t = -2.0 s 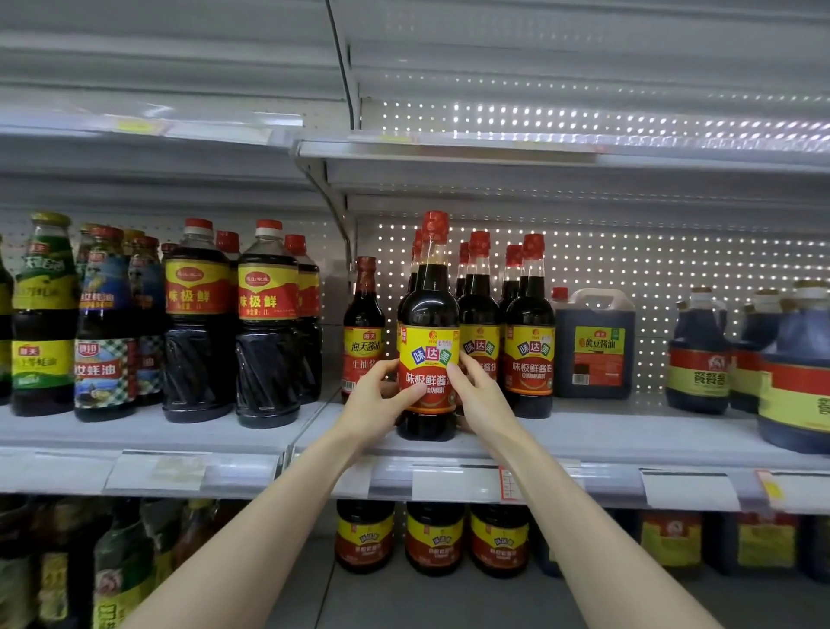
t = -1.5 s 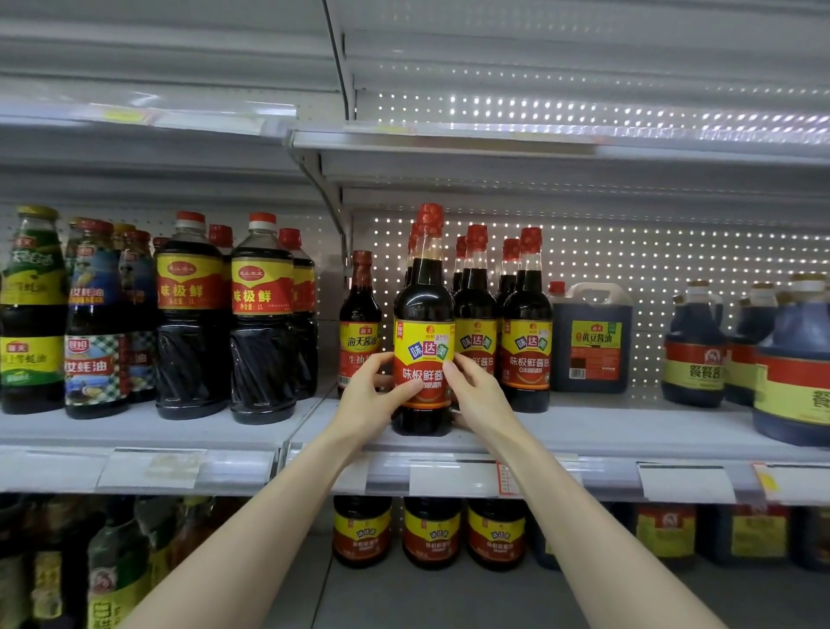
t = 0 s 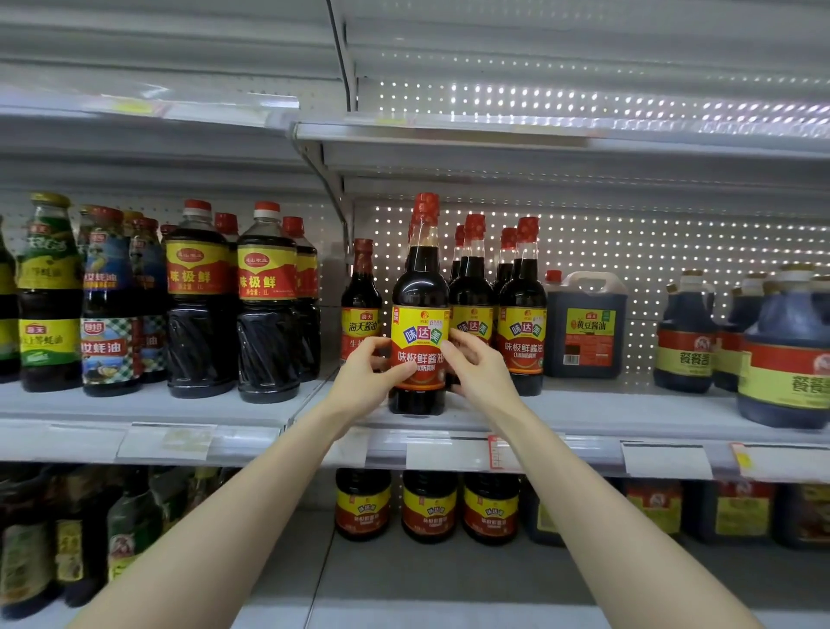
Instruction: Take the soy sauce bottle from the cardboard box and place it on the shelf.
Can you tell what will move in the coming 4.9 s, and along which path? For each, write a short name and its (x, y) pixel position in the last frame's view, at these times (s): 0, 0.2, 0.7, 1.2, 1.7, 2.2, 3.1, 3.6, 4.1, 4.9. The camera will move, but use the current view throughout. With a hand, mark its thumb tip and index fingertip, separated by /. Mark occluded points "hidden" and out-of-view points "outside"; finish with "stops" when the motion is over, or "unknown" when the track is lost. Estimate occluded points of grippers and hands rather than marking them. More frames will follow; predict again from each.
slim soy sauce bottle with red cap: hidden hidden hidden outside outside outside outside outside outside (543, 332)
slim soy sauce bottle with red cap: hidden hidden hidden outside outside outside outside outside outside (671, 335)
left hand: (413, 358)/(395, 336) (416, 354)/(395, 335) (504, 599)/(481, 571) outside outside outside outside outside (435, 595)/(435, 618) (602, 113)/(576, 160)
right hand: (442, 340)/(447, 324) (458, 357)/(463, 338) (553, 586)/(538, 563) outside outside outside outside outside (521, 590)/outside (719, 73)/(671, 185)

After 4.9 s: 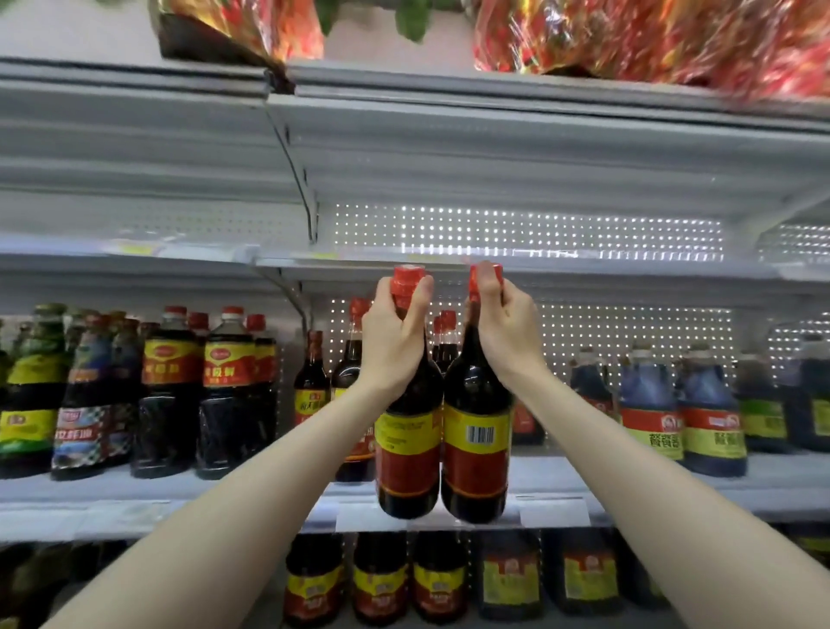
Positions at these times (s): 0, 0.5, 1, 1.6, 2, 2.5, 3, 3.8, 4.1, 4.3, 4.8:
slim soy sauce bottle with red cap: (409, 405) (422, 383) (415, 399) (415, 399) (416, 395) stops
slim soy sauce bottle with red cap: (477, 405) (472, 378) (463, 398) stops
left hand: (426, 274)/(421, 295) (434, 287)/(430, 303) (427, 298)/(412, 306) (419, 326)/(413, 343) (417, 378)/(391, 362) (406, 400)/(409, 397) (399, 409)/(390, 402) (398, 411)/(394, 408) (394, 410)/(401, 410) (390, 415)/(399, 415) (390, 417)/(407, 426)
right hand: (476, 258)/(473, 311) (467, 276)/(469, 313) (461, 297)/(454, 310) (461, 318)/(455, 337) (464, 376)/(484, 355) (428, 417)/(432, 402) (431, 409)/(431, 401) (425, 409)/(432, 397) stops

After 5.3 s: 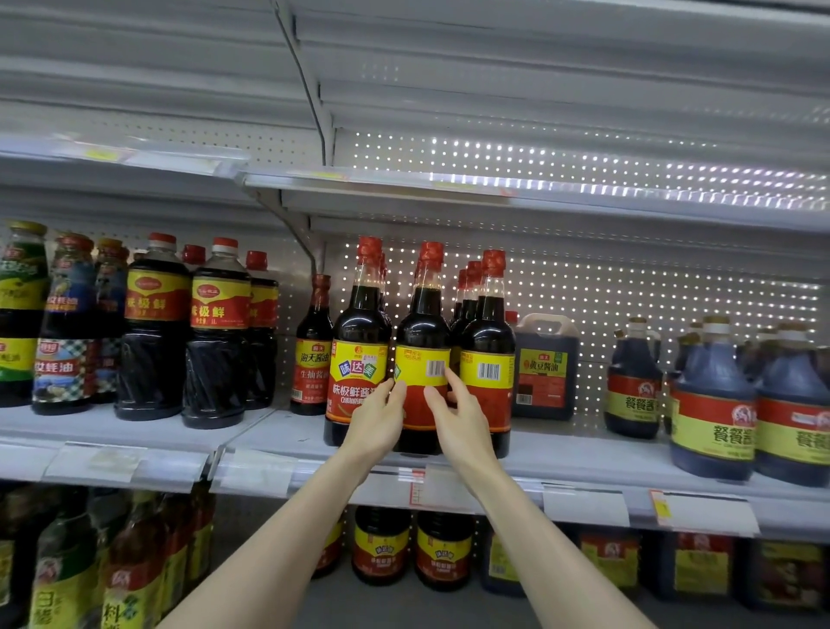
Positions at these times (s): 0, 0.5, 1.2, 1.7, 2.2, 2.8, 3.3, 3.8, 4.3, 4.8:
slim soy sauce bottle with red cap: (423, 355) (424, 356) (421, 355) (420, 355) (418, 354) (406, 356) stops
left hand: (402, 374)/(407, 377) (401, 386)/(392, 374) (393, 393)/(388, 379) (395, 398)/(391, 384) (395, 398)/(390, 382) (469, 396)/(451, 382) (476, 374)/(479, 373) (471, 389)/(464, 383) (478, 386)/(467, 380) (476, 380)/(471, 375)
right hand: (428, 382)/(446, 360) (431, 387)/(449, 364) (430, 393)/(448, 373) (434, 397)/(447, 375) (432, 396)/(446, 376) (509, 393)/(517, 375) (503, 390)/(508, 367) (500, 385)/(500, 370) (502, 388)/(505, 365) (502, 390)/(510, 365)

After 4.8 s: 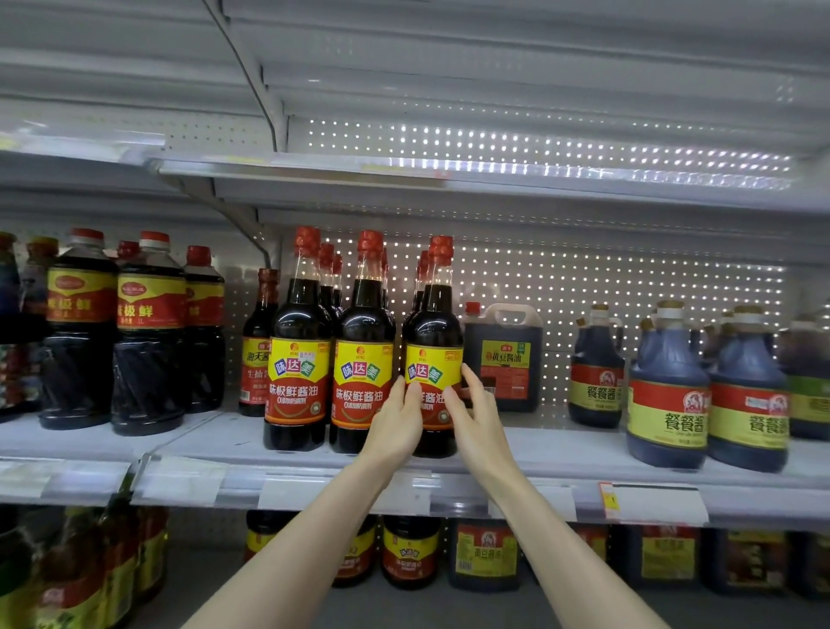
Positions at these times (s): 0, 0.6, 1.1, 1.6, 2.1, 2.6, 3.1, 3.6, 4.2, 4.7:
left hand: (418, 374)/(418, 369) (415, 388)/(401, 371) (417, 402)/(395, 376) (418, 410)/(392, 383) (416, 407)/(395, 387) (444, 479)/(427, 452) outside outside outside outside
right hand: (446, 384)/(459, 358) (443, 384)/(451, 362) (440, 392)/(449, 366) (438, 392)/(448, 369) (439, 393)/(450, 369) (482, 465)/(486, 440) outside outside outside outside

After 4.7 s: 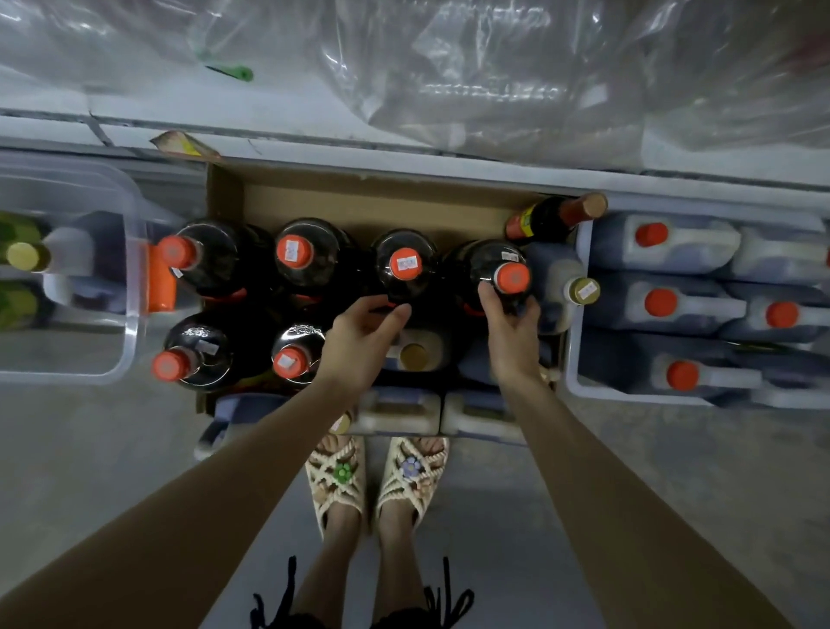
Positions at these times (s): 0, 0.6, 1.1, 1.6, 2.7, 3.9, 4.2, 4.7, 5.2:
large soy sauce bottle with red handle: (492, 276) (492, 276) (493, 268) (557, 249) hidden hidden hidden hidden hidden
left hand: (402, 305)/(390, 296) (443, 286)/(434, 284) (436, 289)/(427, 288) (454, 257)/(436, 257) unknown
right hand: (485, 283)/(529, 287) (493, 266)/(523, 283) (493, 242)/(527, 260) (586, 170)/(609, 167) unknown

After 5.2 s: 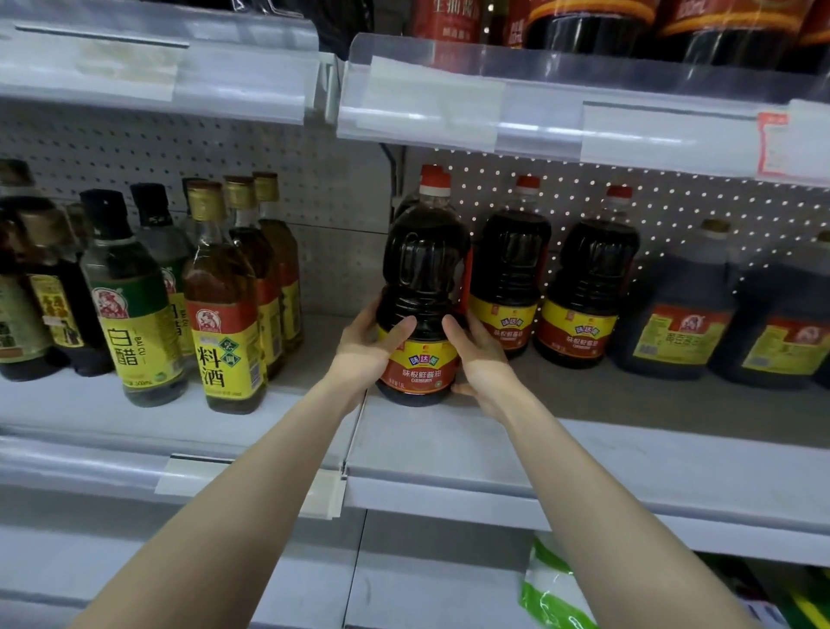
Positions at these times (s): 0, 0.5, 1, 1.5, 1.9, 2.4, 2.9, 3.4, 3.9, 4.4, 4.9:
large soy sauce bottle with red handle: (424, 288) (425, 284) (425, 283) (425, 281) (417, 305) (417, 305) hidden hidden hidden hidden hidden
left hand: (414, 313)/(393, 289) (414, 307)/(392, 283) (414, 309)/(391, 283) (416, 308)/(390, 284) (447, 364)/(417, 339) outside outside outside outside outside outside
right hand: (444, 313)/(457, 299) (443, 306)/(460, 294) (444, 307)/(461, 297) (443, 308)/(461, 299) (497, 356)/(503, 348) outside outside outside outside outside outside

